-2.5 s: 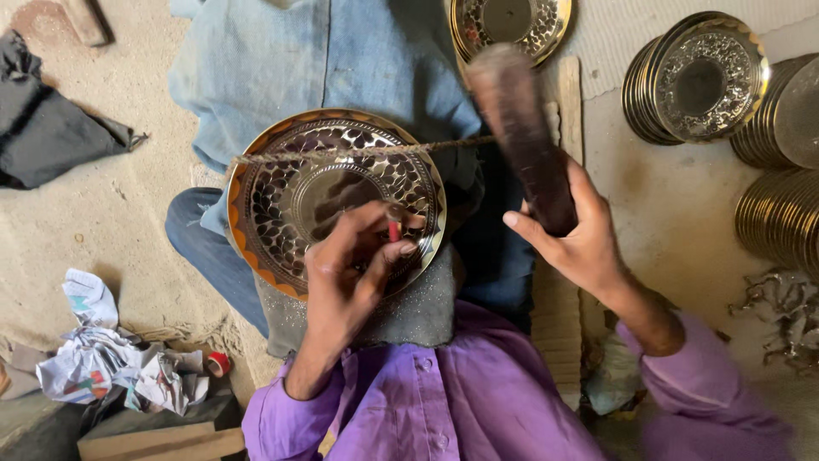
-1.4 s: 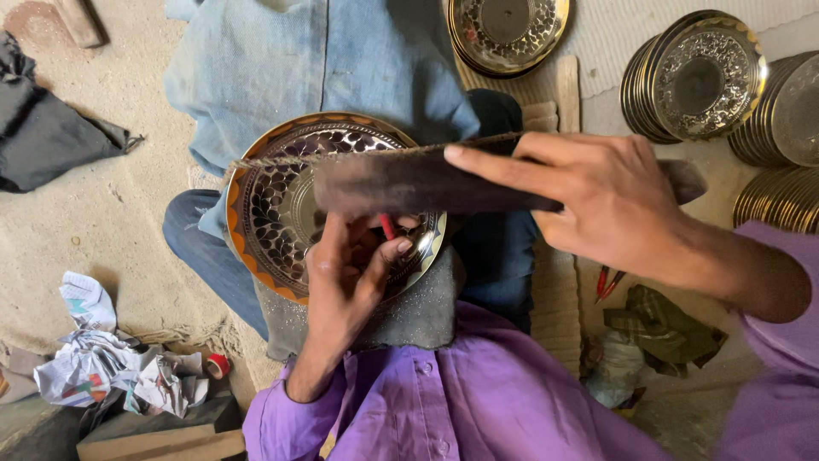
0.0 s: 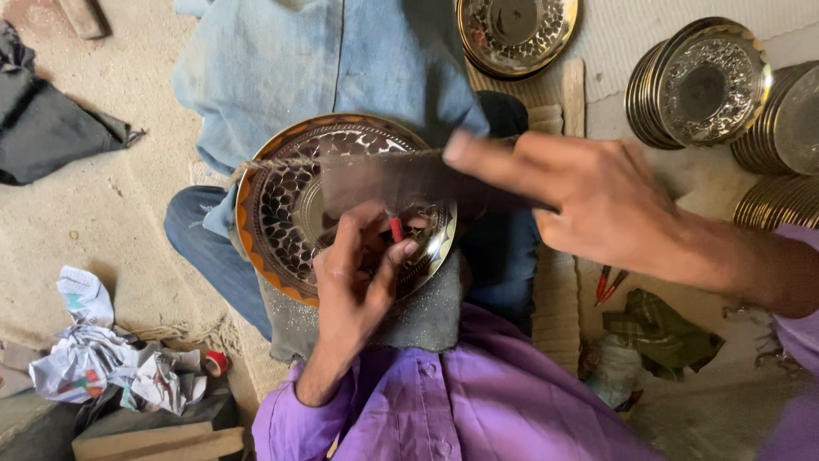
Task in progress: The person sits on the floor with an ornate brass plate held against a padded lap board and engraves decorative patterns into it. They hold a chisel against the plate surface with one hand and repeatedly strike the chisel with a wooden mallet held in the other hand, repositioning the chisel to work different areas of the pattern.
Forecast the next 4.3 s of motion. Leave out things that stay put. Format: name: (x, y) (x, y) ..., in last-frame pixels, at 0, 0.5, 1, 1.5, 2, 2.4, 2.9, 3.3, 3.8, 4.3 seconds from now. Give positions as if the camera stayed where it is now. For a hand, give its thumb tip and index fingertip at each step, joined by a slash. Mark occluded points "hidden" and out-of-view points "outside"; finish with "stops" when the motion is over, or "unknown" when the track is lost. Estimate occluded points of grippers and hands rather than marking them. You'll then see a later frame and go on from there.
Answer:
dark wooden mallet stick: (467, 182) (476, 165) (455, 148) (439, 158) (467, 179) (465, 179) (442, 158) (444, 154) (448, 131) (590, 210)
red-handled chisel: (397, 228) (379, 232) (367, 239) (364, 235) (364, 236) (368, 238) (365, 232) (366, 228) (368, 227) (357, 226)
left hand: (408, 241)/(391, 205) (396, 239)/(372, 212) (386, 248)/(355, 221) (383, 241)/(348, 218) (381, 242)/(349, 217) (383, 241)/(350, 218) (382, 240)/(351, 215) (383, 236)/(352, 212) (381, 237)/(353, 211) (364, 247)/(354, 205)
right hand: (553, 199)/(474, 150) (537, 199)/(470, 128) (500, 176)/(464, 99) (488, 187)/(411, 108) (527, 179)/(399, 156) (530, 187)/(402, 159) (523, 185)/(418, 111) (523, 176)/(423, 116) (529, 183)/(426, 120) (498, 235)/(537, 203)

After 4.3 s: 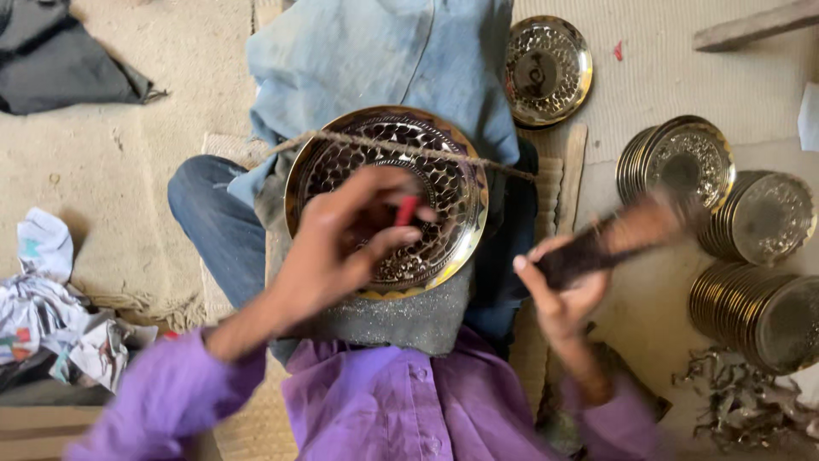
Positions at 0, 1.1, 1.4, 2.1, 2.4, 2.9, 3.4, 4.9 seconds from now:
dark wooden mallet stick: (608, 243) (630, 357) (553, 325) (596, 321) (547, 306) (584, 320) (550, 310) (582, 298)
red-handled chisel: (406, 211) (465, 300) (464, 302) (461, 304) (458, 303) (457, 304) (454, 304) (433, 257)
left hand: (406, 233)/(410, 190) (445, 313)/(494, 297) (447, 321)/(495, 300) (438, 319)/(491, 306) (426, 306)/(487, 308) (434, 318)/(486, 306) (434, 315)/(486, 307) (417, 269)/(463, 239)
right hand: (517, 253)/(559, 229) (564, 355)/(611, 350) (556, 354)/(591, 336) (558, 342)/(592, 318) (560, 335)/(585, 319) (562, 341)/(588, 317) (565, 334)/(585, 318) (508, 309)/(547, 290)

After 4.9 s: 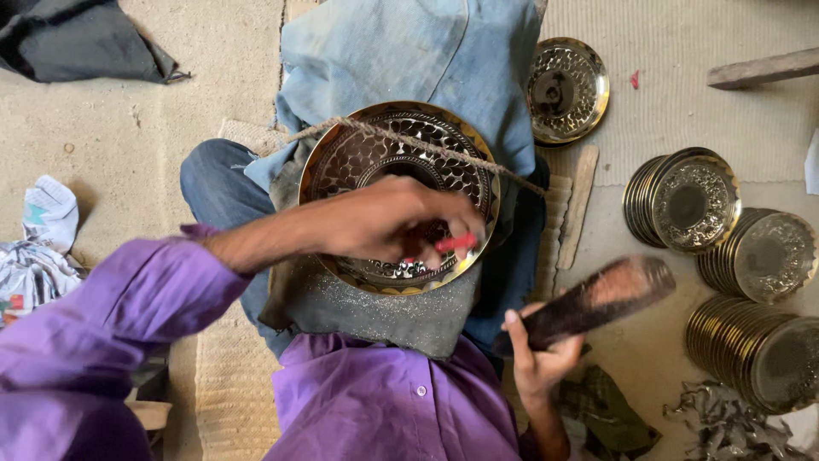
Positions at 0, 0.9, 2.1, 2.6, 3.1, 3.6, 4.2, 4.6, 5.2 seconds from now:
dark wooden mallet stick: (589, 305) (547, 364) (550, 333) (518, 322) (533, 327) (507, 315) (587, 350) (584, 277) (629, 277)
red-handled chisel: (450, 245) (434, 287) (439, 283) (440, 283) (439, 281) (436, 282) (466, 210) (461, 216) (481, 230)
left hand: (433, 256)/(482, 229) (406, 296)/(464, 299) (415, 294)/(472, 292) (416, 288)/(471, 291) (415, 289)/(470, 293) (413, 289)/(467, 294) (441, 223)/(482, 215) (458, 240)/(486, 188) (480, 251)/(490, 197)
right hand: (513, 310)/(554, 294) (510, 330)/(532, 329) (513, 320)/(537, 316) (515, 319)/(533, 321) (515, 316)/(535, 313) (519, 318)/(526, 318) (518, 311)/(547, 309) (511, 303)/(548, 292) (564, 315)/(593, 300)

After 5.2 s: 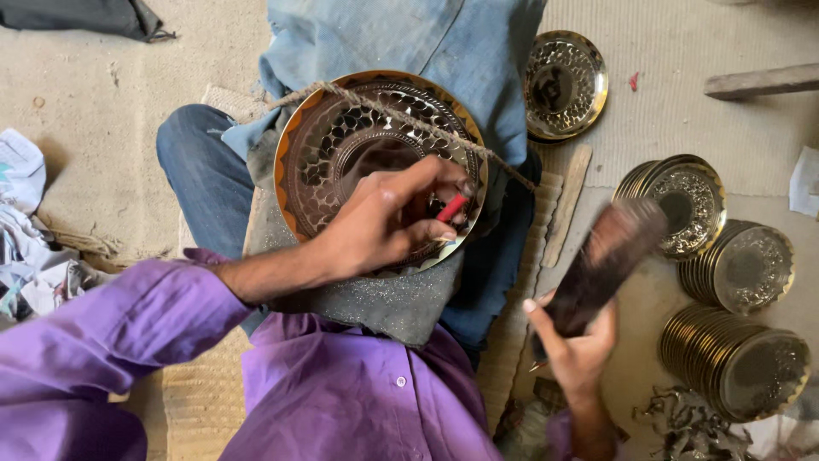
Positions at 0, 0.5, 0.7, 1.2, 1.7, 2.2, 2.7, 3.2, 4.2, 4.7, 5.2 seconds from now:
dark wooden mallet stick: (599, 271) (601, 190) (559, 185) (706, 133) (581, 164) (526, 194) (553, 175) (580, 170) (535, 184) (568, 266) (612, 314)
red-handled chisel: (450, 209) (449, 205) (454, 212) (455, 207) (456, 210) (453, 210) (453, 208) (450, 208) (440, 190) (459, 231) (459, 254)
left hand: (448, 231)/(461, 175) (452, 228)/(454, 180) (449, 230)/(462, 184) (457, 230)/(464, 179) (456, 232)/(466, 182) (454, 232)/(464, 185) (450, 231)/(463, 183) (449, 231)/(462, 186) (445, 212)/(456, 166) (444, 247)/(491, 214) (442, 269)/(492, 249)
right hand: (532, 305)/(561, 293) (557, 254)/(611, 189) (548, 249)/(597, 171) (598, 220)/(653, 161) (573, 243)/(589, 159) (566, 240)/(582, 176) (563, 238)/(586, 156) (563, 239)/(600, 147) (548, 249)/(570, 168) (498, 304)/(533, 280) (538, 320)/(591, 306)

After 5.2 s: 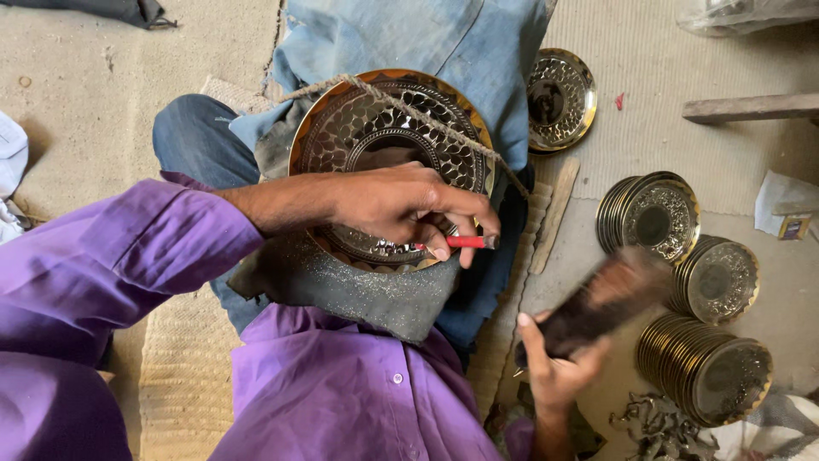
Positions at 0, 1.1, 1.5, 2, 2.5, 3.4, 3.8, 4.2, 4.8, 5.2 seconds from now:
dark wooden mallet stick: (595, 307) (591, 263) (595, 255) (537, 255) (582, 256) (562, 309) (623, 403) (526, 298) (514, 288) (545, 311)
red-handled chisel: (463, 242) (463, 242) (463, 241) (466, 240) (473, 232) (459, 252) stops
left hand: (446, 256)/(494, 238) (450, 262)/(488, 238) (449, 258)/(489, 242) (451, 256)/(484, 240) (448, 244)/(499, 230) (435, 266)/(494, 260) (431, 262)/(492, 270) (432, 271)/(495, 272) (431, 270)/(491, 272) (429, 263)/(487, 267)
right hand: (527, 313)/(577, 300) (526, 294)/(582, 262) (526, 290)/(601, 244) (542, 291)/(567, 255) (543, 289)/(610, 246) (494, 302)/(541, 293) (533, 331)/(557, 340) (505, 304)/(556, 296) (512, 303)/(534, 288) (517, 297)/(527, 297)

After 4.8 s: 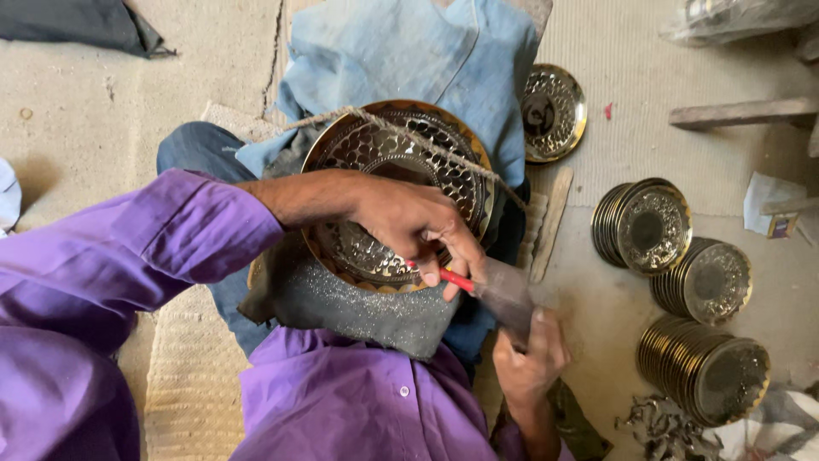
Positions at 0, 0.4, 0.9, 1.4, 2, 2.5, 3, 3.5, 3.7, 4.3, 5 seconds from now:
dark wooden mallet stick: (512, 305) (543, 326) (527, 310) (645, 383) (574, 323) (545, 215) (651, 160) (506, 203) (500, 197) (486, 195) (515, 182)
red-handled chisel: (452, 278) (454, 280) (455, 276) (459, 274) (428, 200) (429, 215) stops
left hand: (430, 295)/(488, 295) (429, 287)/(485, 289) (430, 286)/(483, 289) (435, 283)/(489, 282) (431, 224)/(449, 180) (429, 232)/(433, 194) (430, 233)/(435, 198) (430, 227)/(430, 193) stops
right hand: (510, 320)/(531, 306) (515, 313)/(525, 313) (520, 320)/(556, 313) (542, 324)/(581, 334) (493, 302)/(509, 299) (526, 261)/(571, 214) (545, 233)/(604, 158) (547, 242)/(521, 184) (543, 239)/(519, 172) (539, 242)/(515, 175) (540, 238)/(559, 155)

